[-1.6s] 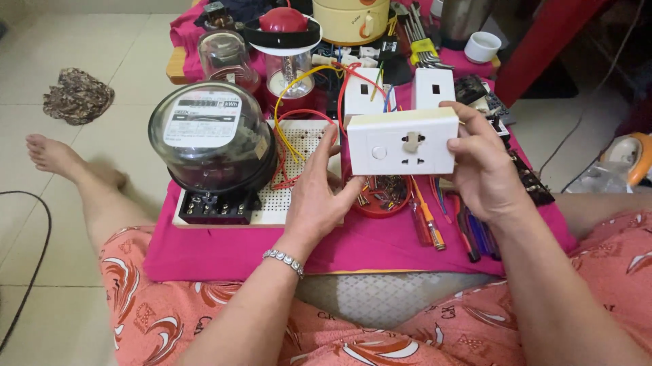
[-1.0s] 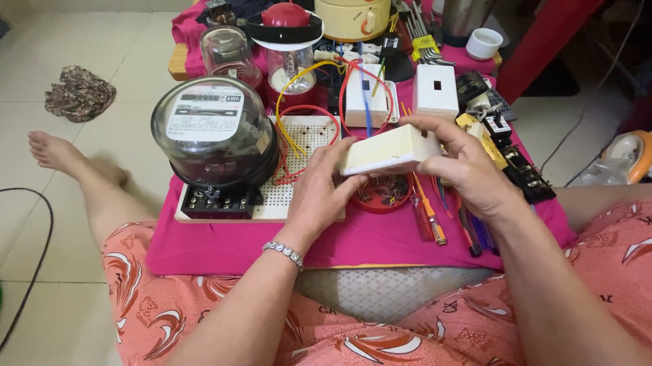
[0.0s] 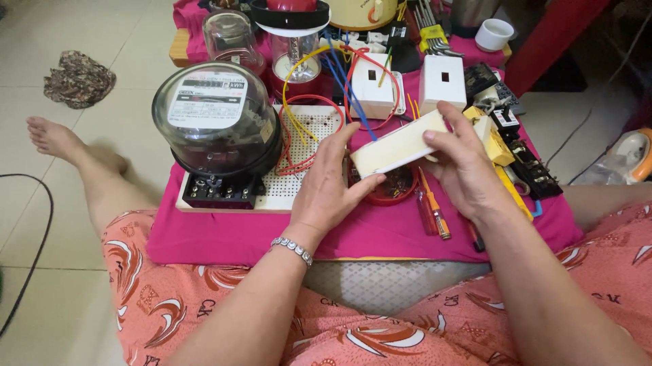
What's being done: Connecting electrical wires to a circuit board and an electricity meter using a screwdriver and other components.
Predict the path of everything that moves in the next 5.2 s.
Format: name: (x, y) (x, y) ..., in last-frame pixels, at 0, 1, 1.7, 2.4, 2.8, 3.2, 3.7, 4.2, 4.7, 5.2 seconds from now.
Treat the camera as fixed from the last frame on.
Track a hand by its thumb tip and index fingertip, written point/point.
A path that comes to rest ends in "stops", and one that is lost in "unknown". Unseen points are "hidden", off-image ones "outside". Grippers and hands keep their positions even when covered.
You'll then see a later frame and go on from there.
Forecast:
cream socket box with blue wires: (399, 144) (395, 135) (387, 139) (387, 143) (403, 120) (410, 98) (391, 129) (386, 155) (373, 134) (344, 131)
white socket cover frame: (404, 160) hidden hidden hidden (405, 137) (415, 113) (392, 144) (391, 141) (390, 138) (364, 128)
left hand: (383, 177)/(358, 124) (386, 174)/(352, 117) (373, 159)/(351, 130) (349, 121)/(352, 117) (348, 96)/(356, 92) (345, 118)/(345, 107) (339, 119)/(334, 106) (407, 171)/(373, 115) (371, 133)/(349, 114) (372, 139)/(314, 100)
right hand: (425, 132)/(441, 102) (437, 118)/(422, 107) (430, 117)/(412, 105) (432, 111)/(408, 109) (464, 97)/(413, 112) (470, 98)/(413, 111) (443, 102)/(415, 116) (425, 103)/(396, 108) (400, 154)/(401, 147) (427, 158)/(421, 154)

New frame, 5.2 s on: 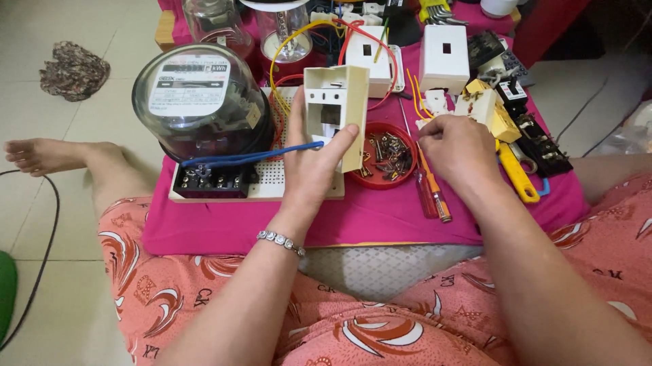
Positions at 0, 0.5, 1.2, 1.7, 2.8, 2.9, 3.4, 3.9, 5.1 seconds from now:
cream socket box with blue wires: (336, 117) (310, 108) (329, 110) (330, 113) (335, 118) (335, 118) (333, 119) (337, 119) (349, 127)
white socket cover frame: (357, 113) (330, 103) (349, 106) (356, 108) (366, 113) (366, 113) (365, 114) (367, 114) (381, 123)
orange tester screwdriver: (433, 185) (433, 185) (433, 185) (415, 188) (393, 200) (386, 200) (390, 193) (416, 191) (405, 152)
left hand: (366, 124)/(304, 85) (311, 106)/(281, 95) (333, 114)/(299, 100) (346, 116)/(297, 99) (359, 125)/(297, 93) (361, 127)/(295, 94) (360, 126)/(296, 97) (353, 120)/(305, 93) (373, 136)/(317, 98)
right hand: (428, 142)/(422, 138) (448, 143)/(441, 142) (429, 163)/(434, 162) (397, 150)/(389, 139) (379, 163)/(381, 144) (377, 164)/(381, 145) (376, 162)/(370, 141) (391, 159)/(375, 146) (389, 109)/(389, 85)

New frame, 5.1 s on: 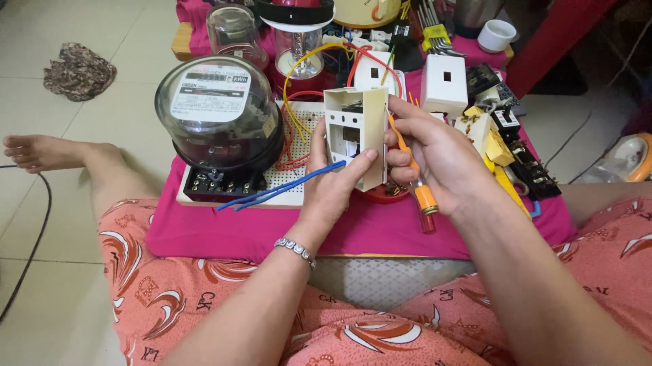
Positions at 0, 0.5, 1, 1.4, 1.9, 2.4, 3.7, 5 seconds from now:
cream socket box with blue wires: (357, 136) (365, 137) (342, 125) (339, 127) (338, 121) (342, 112) (327, 112) (339, 118)
white socket cover frame: (387, 135) (377, 126) (367, 118) (376, 117) (373, 113) (376, 106) (358, 100) (431, 88)
orange tester screwdriver: (410, 162) (417, 162) (422, 176) (420, 172) (430, 161) hidden (424, 126) (478, 134)
white box with rectangular slot: (445, 82) (445, 82) (445, 82) (445, 82) (445, 82) (446, 75) (347, 56) (347, 56)
left hand: (380, 146)/(327, 108) (386, 158)/(336, 108) (350, 135)/(318, 118) (350, 135)/(319, 120) (341, 125)/(325, 112) (347, 128)/(315, 102) (329, 123)/(307, 110) (344, 129)/(319, 108)
right hand: (397, 122)/(395, 101) (408, 122)/(401, 110) (379, 163)/(386, 150) (397, 152)/(393, 146) (401, 128)/(399, 128) (437, 95)/(479, 81) (381, 101)/(384, 116) (458, 131)/(457, 118)

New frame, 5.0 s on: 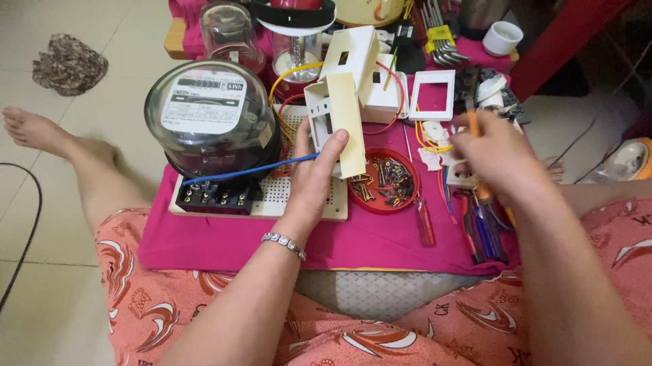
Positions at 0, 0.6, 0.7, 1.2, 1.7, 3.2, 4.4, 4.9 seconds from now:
cream socket box with blue wires: (336, 125) (349, 129) (351, 133) (367, 139) (368, 141) (371, 143) (410, 138) (416, 140)
orange tester screwdriver: (477, 142) (436, 170) (441, 172) (438, 168) (421, 164) (427, 176) stops
long red-handled screwdriver: (417, 187) (417, 187) (417, 187) (417, 187) (417, 187) (446, 129) (451, 168) (457, 156)
left hand: (341, 137)/(316, 113) (354, 133)/(325, 114) (362, 138)/(327, 116) (373, 148)/(344, 118) (361, 146)/(344, 121) (359, 143)/(346, 125) (363, 142)/(364, 125) (363, 137)/(367, 128)
right hand: (456, 138)/(456, 125) (427, 160)/(424, 143) (434, 159)/(432, 143) (419, 163)/(426, 145) (427, 181)/(428, 151) (426, 153)/(425, 130) (456, 123)/(432, 140) (450, 133)/(445, 136)

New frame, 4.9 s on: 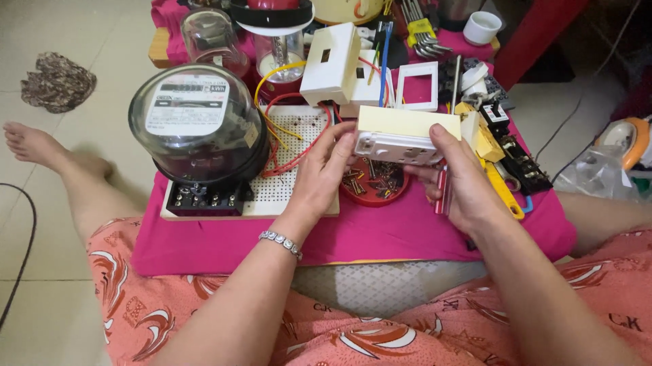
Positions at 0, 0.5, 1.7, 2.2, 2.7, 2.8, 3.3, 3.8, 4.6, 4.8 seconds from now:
cream socket box with blue wires: (406, 134) (399, 156) (330, 100) (331, 99) (342, 105) (341, 107) (338, 107) (340, 103) (328, 103) (330, 102)
long red-handled screwdriver: (448, 147) (443, 132) (412, 198) (406, 194) (409, 198) (404, 198) (404, 192) (402, 203) (402, 197) (399, 199)
left hand: (352, 134)/(357, 125) (373, 162)/(360, 137) (292, 120)/(316, 117) (294, 120)/(319, 121) (305, 122)/(326, 127) (309, 123)/(326, 122) (315, 114)/(313, 123) (312, 112)/(314, 121) (291, 122)/(312, 120) (295, 120)/(317, 120)
right hand: (439, 124)/(436, 129) (421, 161)/(433, 114) (426, 219)/(407, 192) (422, 212)/(401, 192) (435, 207)/(406, 192) (426, 210)/(401, 192) (417, 212)/(404, 191) (417, 214)/(396, 193) (422, 220)/(396, 195) (418, 209)/(386, 195)

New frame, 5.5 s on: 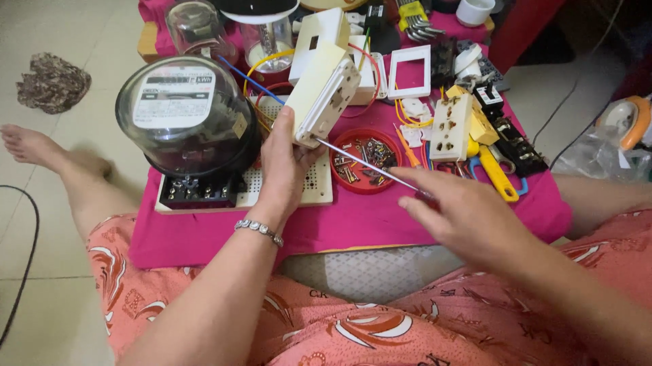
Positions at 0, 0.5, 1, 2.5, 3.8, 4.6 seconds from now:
long red-handled screwdriver: (392, 178) (394, 185) (393, 182) (391, 182) (379, 176) (374, 169)
left hand: (284, 112)/(306, 112) (289, 107)/(297, 114) (286, 106)/(293, 114) (284, 107)/(298, 117) (290, 106)/(301, 118) (292, 108)/(304, 121)
right hand: (407, 201)/(392, 169) (407, 190)/(405, 217) (416, 196)/(402, 186) (406, 193)/(398, 201) (379, 183)/(377, 178) (370, 168)/(365, 174)

